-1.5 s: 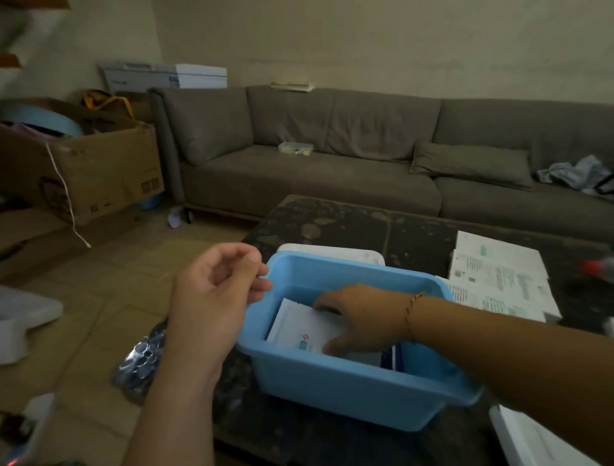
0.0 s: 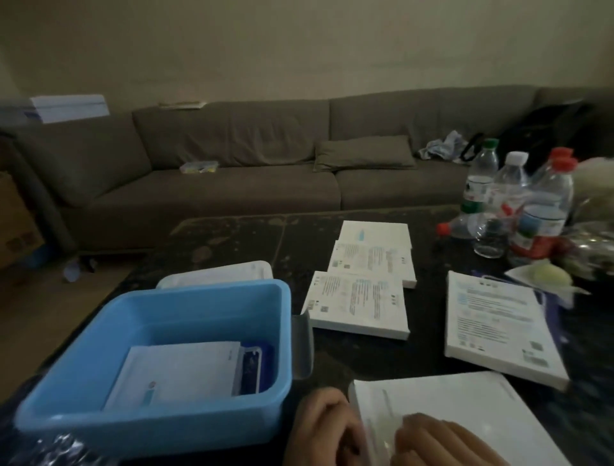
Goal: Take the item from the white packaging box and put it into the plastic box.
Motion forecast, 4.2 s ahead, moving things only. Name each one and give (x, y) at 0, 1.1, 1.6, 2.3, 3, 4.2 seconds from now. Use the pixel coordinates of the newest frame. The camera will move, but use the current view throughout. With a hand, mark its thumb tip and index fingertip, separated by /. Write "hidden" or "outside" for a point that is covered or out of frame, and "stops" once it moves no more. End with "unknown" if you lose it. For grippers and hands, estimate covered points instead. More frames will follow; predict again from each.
white sachet with teal label: hidden hidden hidden hidden (110, 317) (140, 379)

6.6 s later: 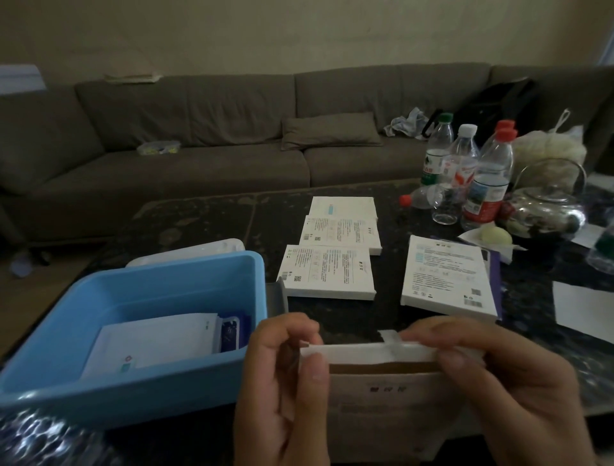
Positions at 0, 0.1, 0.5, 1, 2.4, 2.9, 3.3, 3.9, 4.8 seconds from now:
flat white packaging box: hidden (392, 398) (390, 399) (387, 406) (449, 263) stops
flat white packaging box: (327, 271) (327, 271) (327, 271) (327, 271) (324, 270) (354, 291) (367, 318) (398, 381) (426, 395)

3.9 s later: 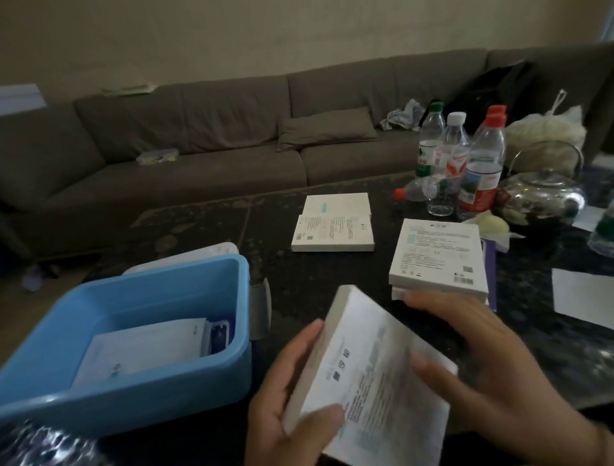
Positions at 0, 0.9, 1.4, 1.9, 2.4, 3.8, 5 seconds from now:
flat white packaging box: (374, 380) (412, 392) (413, 400) (413, 403) (417, 399) (386, 330) (393, 356)
left hand: (360, 448)/(337, 336) (375, 361)/(363, 364) (370, 386)/(362, 372) (367, 459)/(361, 421) (377, 335)/(373, 334) (333, 305)/(347, 288) (368, 318)/(345, 321)
right hand: (410, 362)/(393, 307) (409, 344)/(399, 339) (408, 352)/(400, 347) (405, 352)/(401, 347) (408, 348)/(403, 343) (434, 288)/(435, 279) (388, 326)/(372, 307)

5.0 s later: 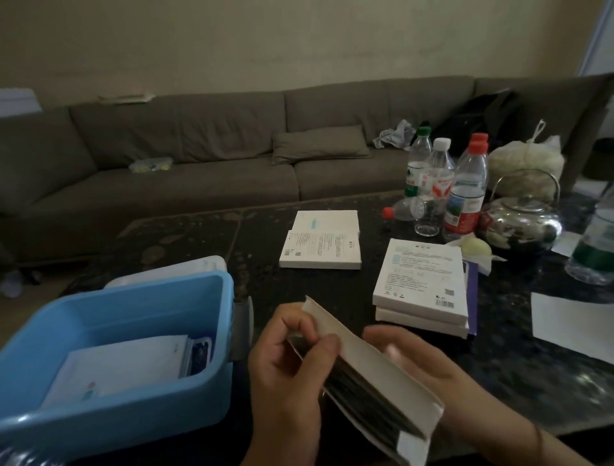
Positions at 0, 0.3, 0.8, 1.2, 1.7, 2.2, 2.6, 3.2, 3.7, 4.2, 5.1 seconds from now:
white sachet with teal label: hidden hidden hidden hidden hidden (301, 353) (225, 301) (134, 270) (49, 249) (133, 354) (127, 365)
flat white packaging box: (369, 382) (373, 397) (380, 348) (382, 360) (385, 375) (412, 360) (403, 362) (360, 376) stops
left hand: (344, 345)/(322, 347) (342, 360)/(306, 362) (324, 362)/(318, 341) (339, 388)/(333, 354) (343, 392)/(340, 349) (289, 342)/(303, 349) (159, 287)/(190, 287) (48, 273)/(90, 253) (27, 288)/(42, 268) (37, 307)/(46, 296) (84, 344)/(92, 361)
right hand: (368, 350)/(354, 329) (385, 348)/(365, 350) (423, 319)/(414, 308) (437, 320)/(434, 301) (442, 333)/(442, 310) (459, 338)/(450, 320) (450, 346)/(448, 329) (372, 341)/(367, 293) (87, 235)/(77, 220) (104, 342)/(102, 334) (190, 370)/(180, 379)

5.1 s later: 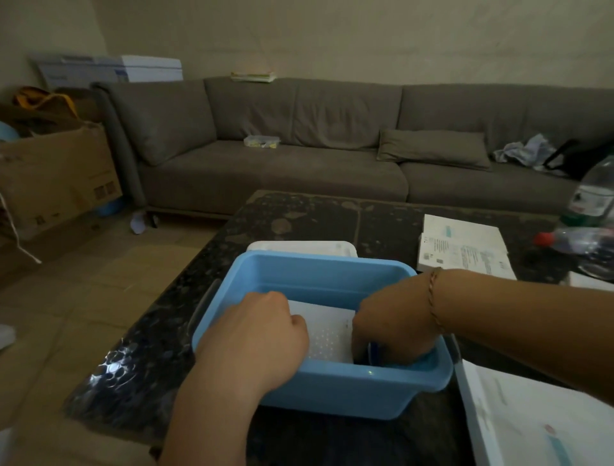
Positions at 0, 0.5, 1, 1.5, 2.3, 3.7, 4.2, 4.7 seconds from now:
white sachet with teal label: (321, 333) (361, 339) stops
flat white packaging box: (542, 423) (542, 423) hidden hidden (575, 459) hidden (556, 454) (556, 454)
left hand: (294, 303)/(297, 321) (364, 270)/(379, 254) unknown
right hand: (375, 357)/(351, 361) (415, 294)/(386, 287) unknown

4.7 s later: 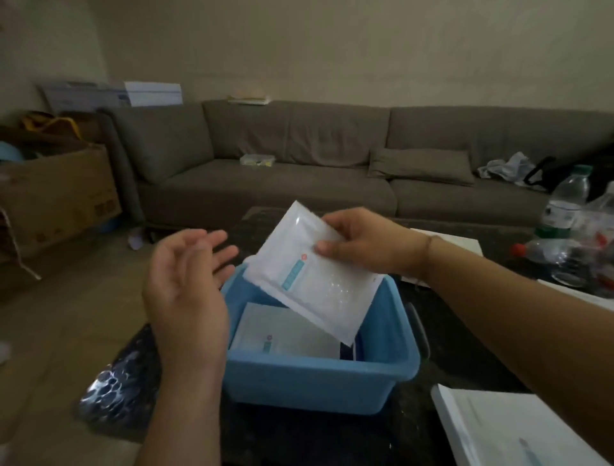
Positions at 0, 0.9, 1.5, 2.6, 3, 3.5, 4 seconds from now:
white sachet with teal label: (315, 273) (277, 337) (305, 336) stops
white sachet with teal label: hidden hidden hidden hidden (506, 409) (496, 393) (452, 333)
flat white packaging box: (518, 430) (518, 430) (518, 430) (569, 444) (570, 440) (572, 457) (520, 440)
left hand: (201, 238)/(214, 230) (242, 257)/(251, 258) (269, 254)/(282, 258) (522, 437)/(526, 438) (521, 412)/(541, 412) (458, 368)/(475, 344) (380, 308)/(420, 290)
right hand: (313, 244)/(307, 243) (273, 356)/(244, 312) (434, 344)/(419, 330) (532, 443)/outside (547, 438)/outside (548, 463)/outside (472, 401)/(490, 439)

